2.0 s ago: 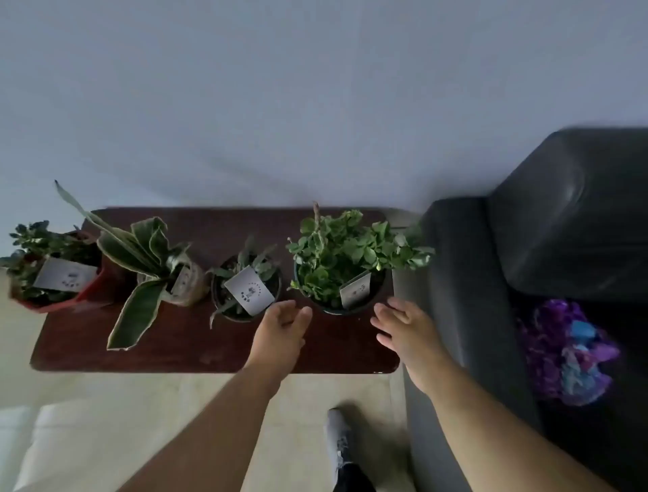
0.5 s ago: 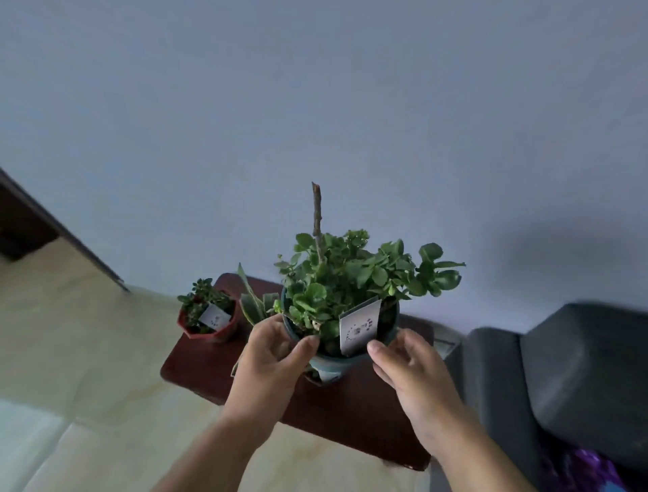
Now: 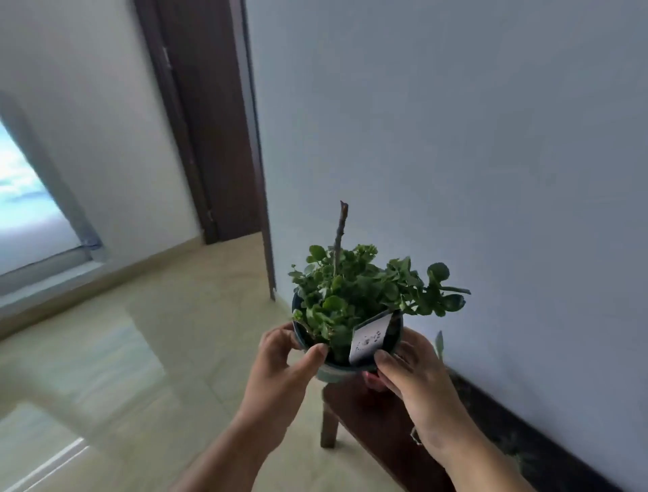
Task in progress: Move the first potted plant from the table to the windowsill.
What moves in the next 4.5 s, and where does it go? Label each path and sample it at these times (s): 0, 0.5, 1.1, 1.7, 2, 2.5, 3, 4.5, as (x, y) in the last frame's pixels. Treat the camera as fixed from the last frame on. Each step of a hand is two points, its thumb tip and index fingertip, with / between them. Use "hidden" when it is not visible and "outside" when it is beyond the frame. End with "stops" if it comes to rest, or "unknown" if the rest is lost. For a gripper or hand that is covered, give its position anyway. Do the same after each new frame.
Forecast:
bushy round-leaf plant in teal pot: (347, 312) (69, 285) outside outside outside outside outside outside
left hand: (325, 346)/(310, 348) (57, 317)/(44, 328) outside outside outside outside outside outside
right hand: (373, 357)/(378, 335) (117, 308)/(108, 286) (4, 235)/(5, 227) outside outside outside outside outside

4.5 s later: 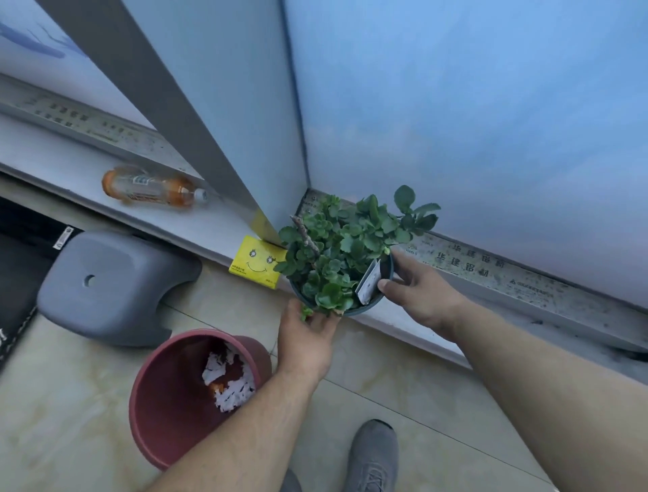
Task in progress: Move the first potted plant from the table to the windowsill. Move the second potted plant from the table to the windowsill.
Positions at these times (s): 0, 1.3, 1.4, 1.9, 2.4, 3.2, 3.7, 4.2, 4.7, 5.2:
bushy round-leaf plant in teal pot: (339, 261) (338, 327) stops

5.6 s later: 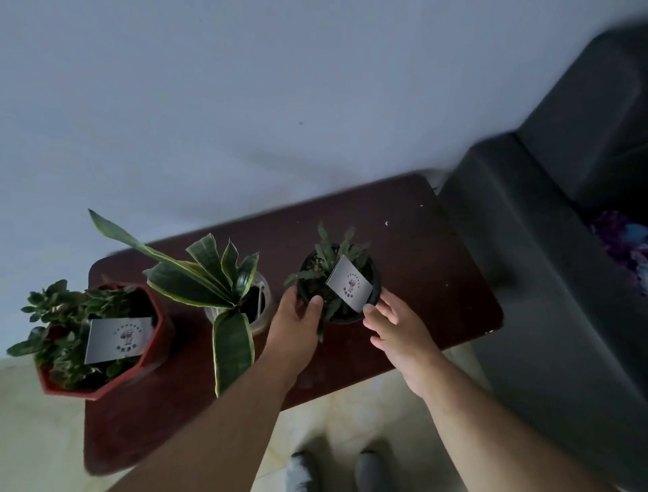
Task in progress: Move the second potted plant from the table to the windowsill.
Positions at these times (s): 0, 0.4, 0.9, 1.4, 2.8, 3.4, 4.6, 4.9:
small cactus in orange pot with black rim: (338, 284) (343, 279) (242, 223) hidden hidden hidden hidden hidden
left hand: (318, 296)/(310, 283) (323, 298)/(314, 281) (172, 314)/(144, 251) unknown
right hand: (364, 305)/(372, 283) (367, 301)/(367, 273) (341, 284)/(291, 226) unknown

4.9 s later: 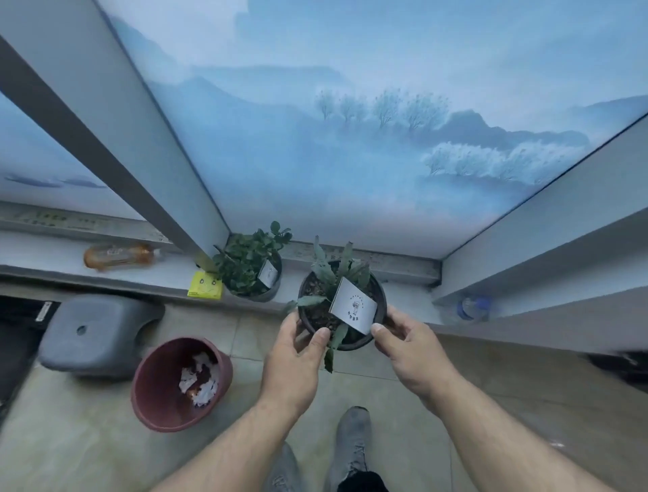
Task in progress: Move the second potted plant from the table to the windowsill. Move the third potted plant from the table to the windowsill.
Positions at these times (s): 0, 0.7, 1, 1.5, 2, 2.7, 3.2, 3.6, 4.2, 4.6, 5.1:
small cactus in orange pot with black rim: (341, 305) (318, 288) stops
left hand: (326, 329)/(320, 310) (312, 303)/(308, 294) (310, 300)/(303, 292) (306, 301)/(293, 297) (383, 199)/(359, 181) unknown
right hand: (374, 325)/(363, 306) (337, 296)/(329, 288) (334, 291)/(327, 284) (342, 287)/(350, 280) (434, 201)/(435, 192) unknown

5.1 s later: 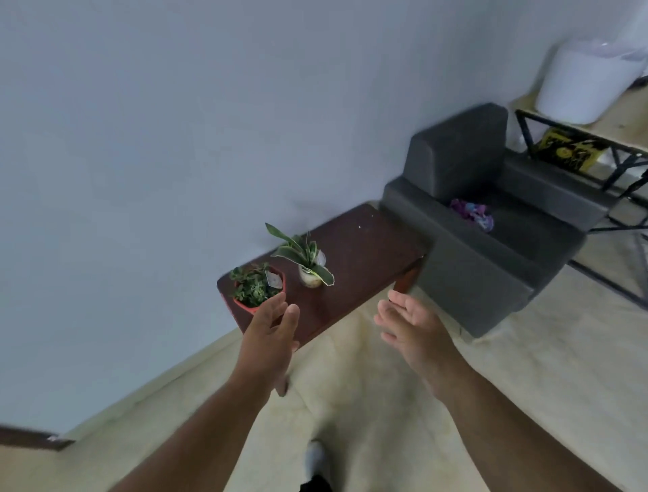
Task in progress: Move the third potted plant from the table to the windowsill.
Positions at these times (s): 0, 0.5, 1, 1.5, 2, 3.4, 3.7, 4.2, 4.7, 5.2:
snake plant in white pot: (310, 267) (310, 267) (310, 267) (309, 263) (308, 265) outside outside hidden hidden hidden
left hand: (291, 303)/(283, 290) (297, 263)/(290, 260) (303, 260)/(294, 262) (304, 266)/(305, 262) (304, 263)/(308, 262) outside unknown
right hand: (381, 302)/(388, 290) (345, 245)/(350, 243) (332, 247)/(336, 247) (320, 261)/(315, 252) (321, 262)/(317, 253) (74, 466)/(38, 482) outside unknown

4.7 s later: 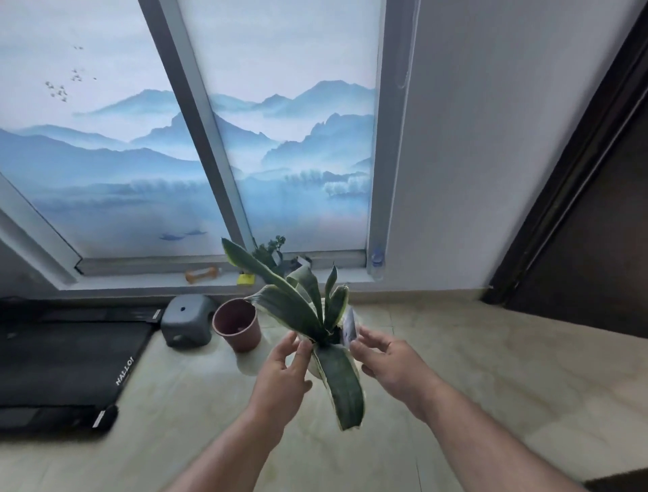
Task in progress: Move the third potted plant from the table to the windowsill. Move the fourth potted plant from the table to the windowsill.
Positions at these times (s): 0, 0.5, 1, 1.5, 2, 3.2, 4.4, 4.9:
snake plant in white pot: (327, 338) (310, 241) (319, 204) (325, 220) (328, 254) (328, 262) (327, 210) (327, 210)
left hand: (309, 337)/(302, 326) (299, 243)/(296, 238) (312, 205)/(309, 207) (319, 222)/(319, 220) (324, 257)/(325, 257) (323, 264)/(322, 265) (337, 156)/(335, 154) (388, 187)/(396, 183)
right hand: (349, 340)/(353, 323) (327, 250)/(334, 243) (331, 213)/(335, 212) (336, 229)/(337, 228) (336, 259)/(332, 255) (335, 265)/(338, 263) (359, 163)/(366, 165) (400, 199)/(415, 204)

